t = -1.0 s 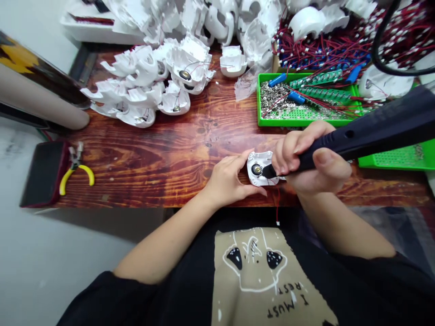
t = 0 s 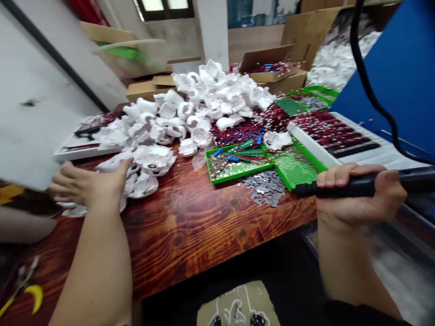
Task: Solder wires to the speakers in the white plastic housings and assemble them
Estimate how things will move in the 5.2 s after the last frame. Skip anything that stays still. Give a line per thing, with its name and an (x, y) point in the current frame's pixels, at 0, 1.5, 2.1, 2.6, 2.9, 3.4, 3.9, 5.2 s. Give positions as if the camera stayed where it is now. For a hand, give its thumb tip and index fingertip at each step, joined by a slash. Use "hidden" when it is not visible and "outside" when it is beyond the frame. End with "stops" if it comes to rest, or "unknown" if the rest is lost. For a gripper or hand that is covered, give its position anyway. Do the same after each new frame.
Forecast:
black electric screwdriver: (370, 184) (251, 130) (234, 138) (248, 135) (251, 137) (256, 135) (254, 139) (276, 144)
white plastic housing with speaker: hidden (211, 230) (221, 227) stops
right hand: (386, 175)/(356, 178) (233, 131)/(237, 142) (219, 138)/(224, 147) (232, 135)/(234, 146) (235, 136)/(236, 148) (239, 135)/(239, 146) (239, 138)/(241, 146) (279, 132)/(260, 149)

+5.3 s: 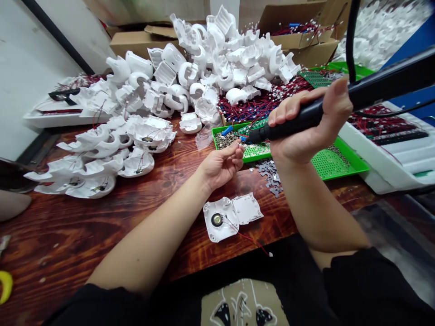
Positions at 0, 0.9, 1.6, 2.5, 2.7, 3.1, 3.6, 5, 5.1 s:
black electric screwdriver: (340, 102) (336, 110) (337, 107) (244, 195) (236, 197) (239, 197) (238, 204) (214, 226) (223, 220)
left hand: (239, 147)/(239, 144) (238, 145)/(239, 141) (239, 143)/(238, 140) (237, 245)/(216, 203) (236, 243)/(216, 204) (236, 240)/(216, 203) (236, 239)/(216, 204) (238, 234)/(212, 206) (243, 242)/(213, 205)
right hand: (353, 75)/(301, 115) (353, 77)/(302, 118) (358, 72)/(304, 109) (250, 192)/(244, 194) (240, 194)/(238, 191) (247, 184)/(240, 191) (243, 187)/(236, 194) (204, 221)/(221, 212) (235, 232)/(229, 210)

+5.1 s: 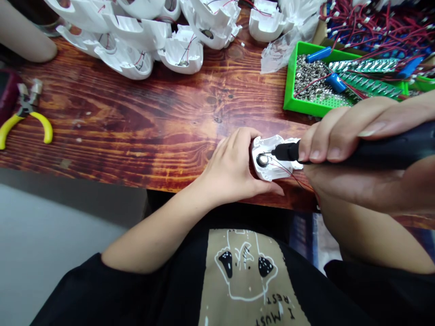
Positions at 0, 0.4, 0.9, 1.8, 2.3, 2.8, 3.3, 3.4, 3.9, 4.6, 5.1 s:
black electric screwdriver: (374, 151) (402, 146) hidden hidden hidden hidden hidden hidden hidden hidden hidden
white plastic housing with speaker: (277, 158) (281, 160) (279, 158) (283, 147) (288, 145) (281, 145) (285, 148) stops
left hand: (280, 194)/(264, 144) (266, 160)/(270, 151) (264, 158)/(266, 154) (264, 146)/(264, 144) (271, 135)/(265, 136) (260, 142)/(261, 143) (265, 143)/(258, 147) (266, 140)/(260, 143) (281, 117)/(266, 111) (307, 180)/(257, 131) (295, 167)/(253, 123)

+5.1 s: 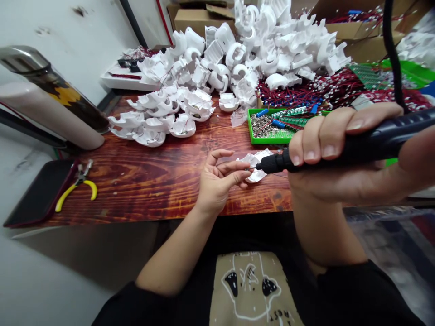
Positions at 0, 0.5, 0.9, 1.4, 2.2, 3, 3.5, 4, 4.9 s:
black electric screwdriver: (360, 145) (328, 128) (304, 128) (288, 134) (283, 137) (281, 127) (327, 109) (320, 89) (338, 85)
white plastic housing with speaker: (256, 166) (256, 166) (255, 166) (254, 167) (253, 167) (253, 168) (261, 166) (265, 174) (266, 173)
left hand: (252, 173)/(229, 157) (252, 170)/(222, 150) (263, 186)/(234, 150) (261, 184)/(243, 158) (260, 183)/(244, 157) (257, 181)/(242, 156) (255, 183)/(242, 155) (252, 184)/(244, 153) (260, 138)/(258, 131)

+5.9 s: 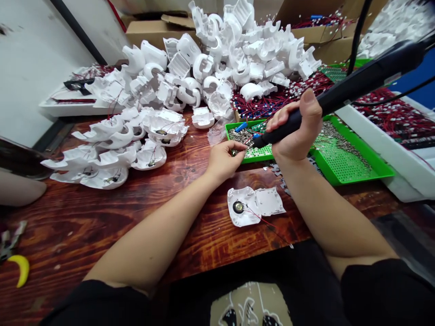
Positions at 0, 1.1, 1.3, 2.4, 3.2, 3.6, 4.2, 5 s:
black electric screwdriver: (333, 98) (332, 100) (336, 99) (310, 171) (297, 182) (297, 187) (301, 189) (367, 173)
left hand: (245, 152)/(247, 149) (249, 153)/(248, 136) (250, 153)/(246, 131) (244, 230)/(239, 192) (242, 217)/(235, 191) (245, 231)/(236, 195) (246, 231)/(234, 197) (236, 228)/(234, 190)
right hand: (311, 89)/(293, 116) (305, 93)/(287, 122) (311, 89)/(288, 123) (304, 181)/(294, 193) (282, 198)/(281, 194) (272, 198)/(274, 201) (256, 208)/(274, 210) unknown

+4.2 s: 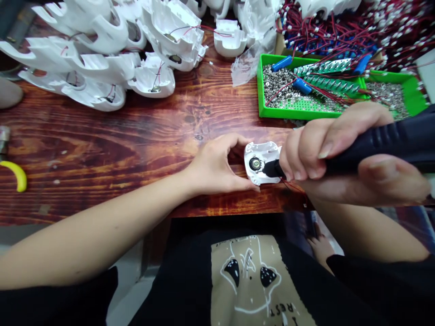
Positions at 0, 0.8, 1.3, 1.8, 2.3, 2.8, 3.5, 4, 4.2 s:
black electric screwdriver: (367, 149) outside outside outside outside outside outside stops
white plastic housing with speaker: (268, 163) (273, 161) outside outside (260, 171) (266, 176) stops
green circuit board strip: (324, 67) (324, 67) (324, 67) (324, 67) (324, 67) (324, 67) (318, 62) (329, 59) (343, 35)
left hand: (259, 187)/(253, 150) (248, 183)/(256, 140) (80, 28)/outside (57, 5)/outside (245, 192)/(242, 151) (242, 193)/(251, 150) (245, 197)/(248, 152) (242, 192)/(249, 148) (241, 191)/(250, 147)

